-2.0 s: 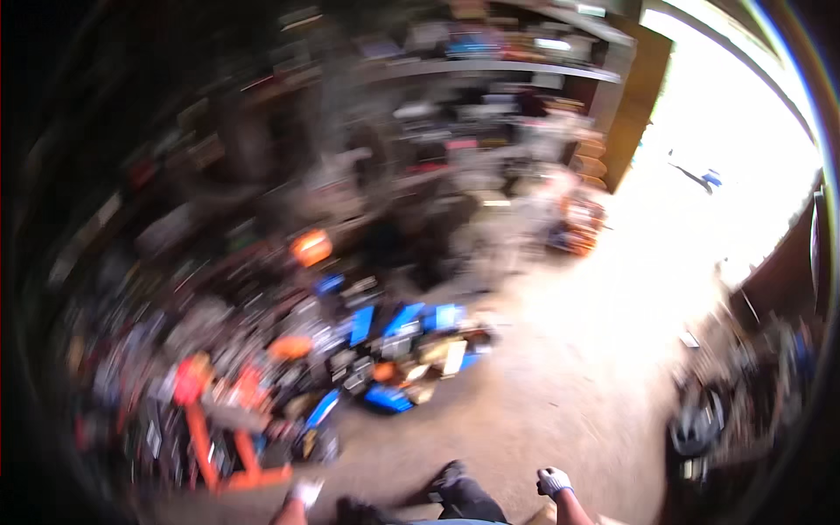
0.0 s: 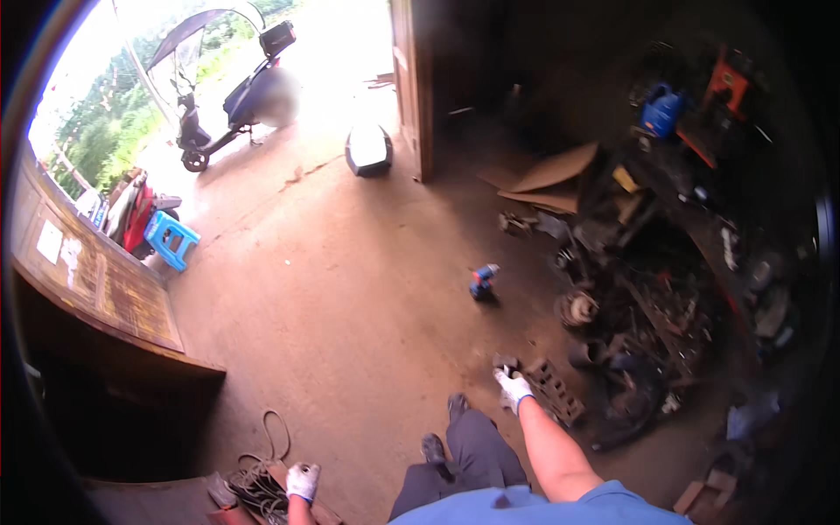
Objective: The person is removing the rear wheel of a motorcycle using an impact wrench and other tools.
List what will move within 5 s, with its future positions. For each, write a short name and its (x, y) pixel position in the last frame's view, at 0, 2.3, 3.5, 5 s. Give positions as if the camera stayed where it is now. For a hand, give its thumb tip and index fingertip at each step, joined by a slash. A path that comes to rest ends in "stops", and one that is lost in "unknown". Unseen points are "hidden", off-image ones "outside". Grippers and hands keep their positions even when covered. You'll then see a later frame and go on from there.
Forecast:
blue cordless impact wrench: (483, 281) (307, 26) (317, 91) (306, 96)
long metal socket: (507, 371) (291, 64) (306, 97) hidden
left hand: (323, 466)/(318, 472) (288, 62)/(291, 62) (304, 96)/(306, 97) (295, 97)/(296, 99)
right hand: (503, 374)/(522, 371) (314, 47)/(314, 47) (314, 99)/(314, 99) (302, 102)/(301, 101)

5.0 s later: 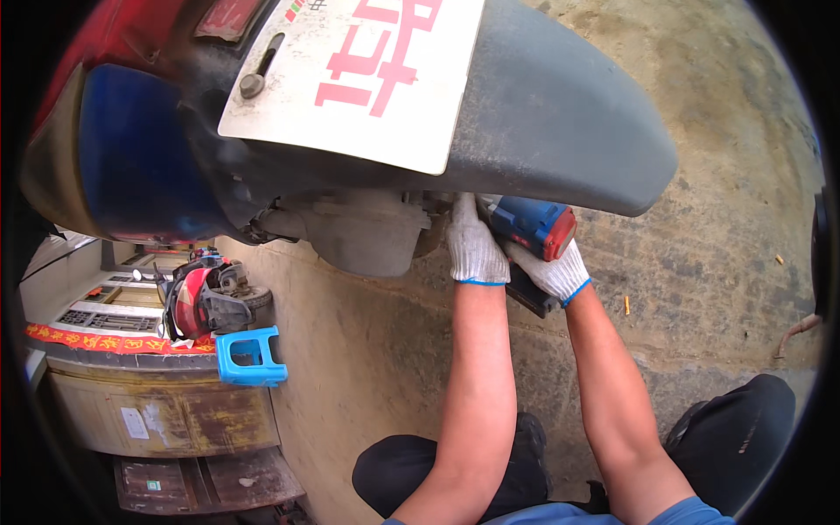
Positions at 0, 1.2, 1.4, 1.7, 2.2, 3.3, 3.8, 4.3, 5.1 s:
blue cordless impact wrench: (530, 236) (519, 231) (523, 228) (527, 229) (528, 220) (681, 238) (786, 325) (763, 331) (763, 331)
long metal socket: hidden hidden hidden hidden hidden (572, 217) (707, 327) (701, 321) (701, 321)
left hand: (456, 178)/(476, 169) (446, 178)/(458, 172) (453, 179)/(460, 173) (456, 173)/(468, 167) (457, 167)/(474, 160) (577, 213)/(585, 215) (689, 337)/(682, 329) (613, 372)/(602, 361) (731, 100)/(714, 119)
right hand: (501, 246)/(506, 210) (494, 232)/(493, 203) (497, 232)/(495, 204) (503, 234)/(501, 208) (510, 237)/(502, 214) (655, 232)/(660, 222) (769, 303)/(788, 285) (742, 385)/(753, 368) unknown

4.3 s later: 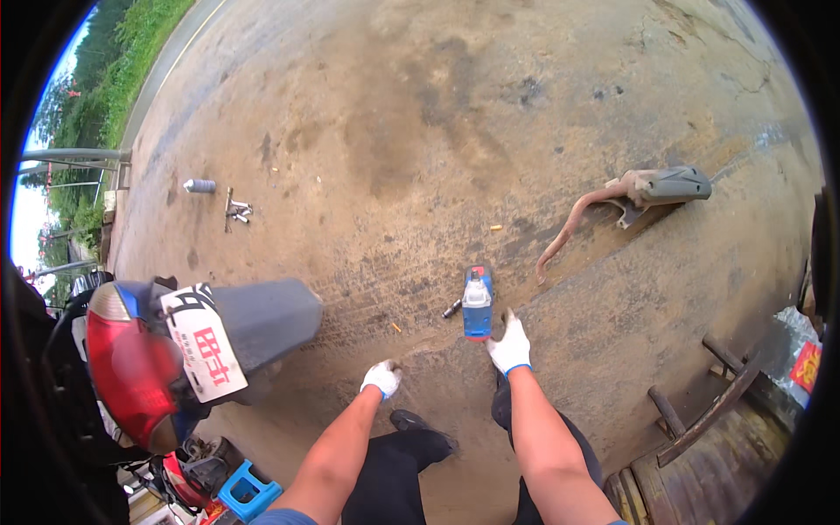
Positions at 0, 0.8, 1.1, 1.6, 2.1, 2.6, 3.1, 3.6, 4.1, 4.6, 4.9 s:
scooter rear wheel: hidden (230, 310) (230, 310) (230, 310) (230, 310) (230, 310) (230, 310) (230, 310) (230, 310) (230, 310) (248, 301)
left hand: (399, 371)/(395, 366) (343, 231)/(347, 238) (340, 149)/(351, 177) (300, 202)/(322, 220) (225, 301)/(236, 300) (196, 318)/(201, 324) (197, 313)/(203, 320) (209, 311)/(215, 316) (218, 319)/(222, 325) (224, 303)/(229, 308) (279, 334)/(296, 347)
right hand: (494, 330)/(507, 310) (797, 307)/(783, 315) (719, 32)/(728, 63) outside (183, 210)/(195, 213) (234, 294)/(243, 295) (239, 312)/(246, 315) (250, 325)/(257, 331) (245, 329)/(252, 337) (253, 331)/(264, 341) (256, 335)/(267, 343)

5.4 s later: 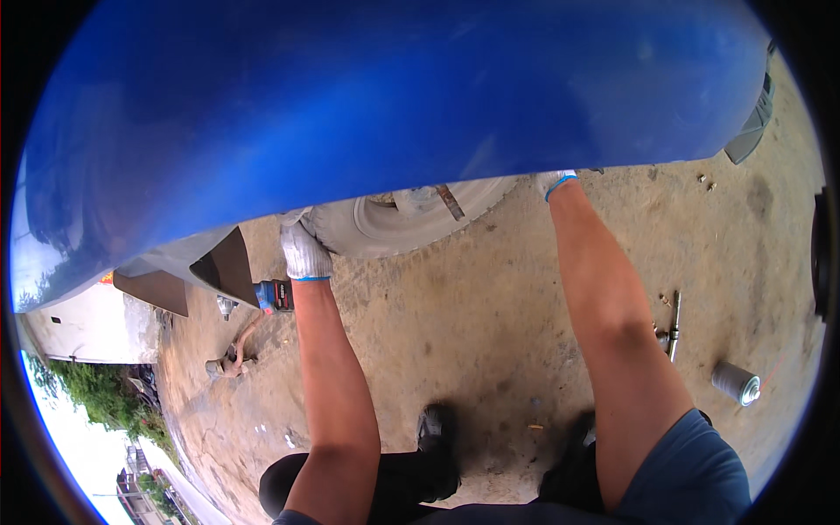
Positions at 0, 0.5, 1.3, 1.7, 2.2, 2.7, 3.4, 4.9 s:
scooter rear wheel: (411, 205) (426, 195) (429, 188) (443, 182) (412, 207) (390, 221) (385, 212) (435, 192)
coil spring shock absorber: hidden (482, 160) (493, 120) (571, 107) hidden hidden hidden (533, 136)
left hand: (283, 200)/(300, 183) (290, 206)/(310, 186) (295, 209)/(313, 186) (301, 212)/(317, 191) (538, 156)/(527, 146) (508, 122)/(502, 103) (511, 136)/(501, 137) (293, 211)/(312, 191)
right hand: (546, 122)/(528, 119) (557, 125)/(541, 115) (486, 156)/(472, 158) (572, 97)/(563, 95) (577, 127)/(563, 104) (568, 132)/(557, 121) (559, 129)/(546, 122) (561, 133)/(545, 119)

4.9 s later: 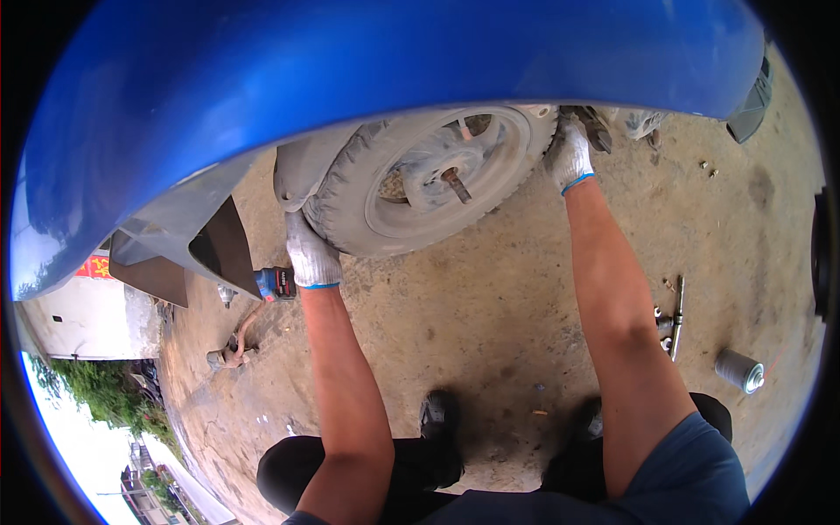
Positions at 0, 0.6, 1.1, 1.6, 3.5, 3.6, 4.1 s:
scooter rear wheel: (430, 173) (423, 167) (438, 162) (454, 163) (439, 170) (430, 171) (440, 166)
coil spring shock absorber: (537, 110) (537, 110) (498, 88) (525, 75) (439, 106) stops
left hand: (287, 194)/(306, 174) (287, 197)/(304, 178) (314, 227)/(334, 201) (345, 218)/(357, 197) (333, 208)/(345, 188) (325, 214)/(339, 194) (343, 212)/(355, 192)
right hand: (557, 116)/(541, 102) (555, 118)/(548, 102) (513, 109)/(558, 76) (552, 83)/(580, 73) (572, 74)/(563, 68) (555, 76)/(548, 70) (564, 76)/(556, 81)

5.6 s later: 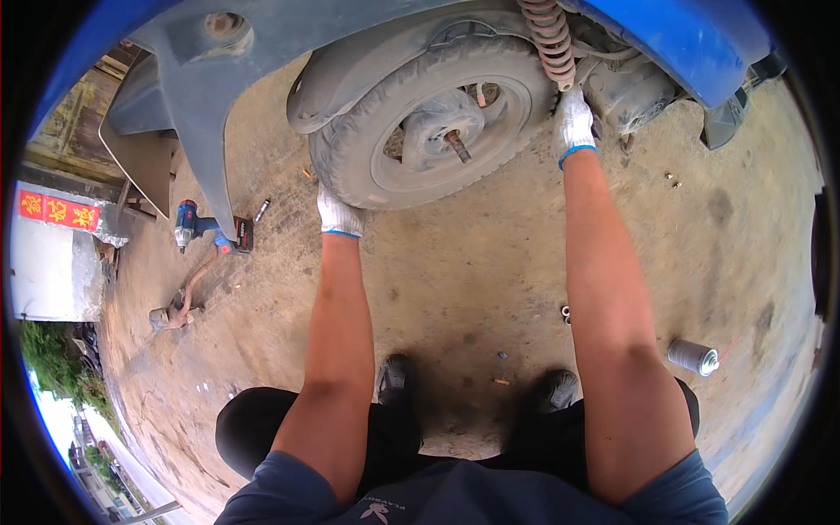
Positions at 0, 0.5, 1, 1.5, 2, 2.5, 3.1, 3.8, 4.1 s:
scooter rear wheel: (438, 129) (460, 124) (441, 130) (450, 137) (450, 135) (459, 135) (454, 132) (452, 135) (459, 139)
coil spring shock absorber: (551, 42) (551, 42) (551, 42) (551, 42) (551, 42) (551, 42) (654, 85) (664, 82) hidden
left hand: (324, 165)/(340, 147) (345, 162)/(359, 144) (319, 166)/(334, 149) (314, 113)/(328, 100) (308, 126)/(328, 111) (310, 134)/(324, 119) (309, 146)/(309, 129) (316, 172)/(320, 155) (312, 174)/(322, 155)
right hand: (573, 85)/(556, 88) (593, 87)/(582, 89) (568, 105)/(563, 93) (567, 106)/(549, 97) (571, 103)/(559, 94) (571, 114)/(558, 114) (594, 70)/(576, 75) (602, 85)/(584, 75) (578, 86)/(558, 103)

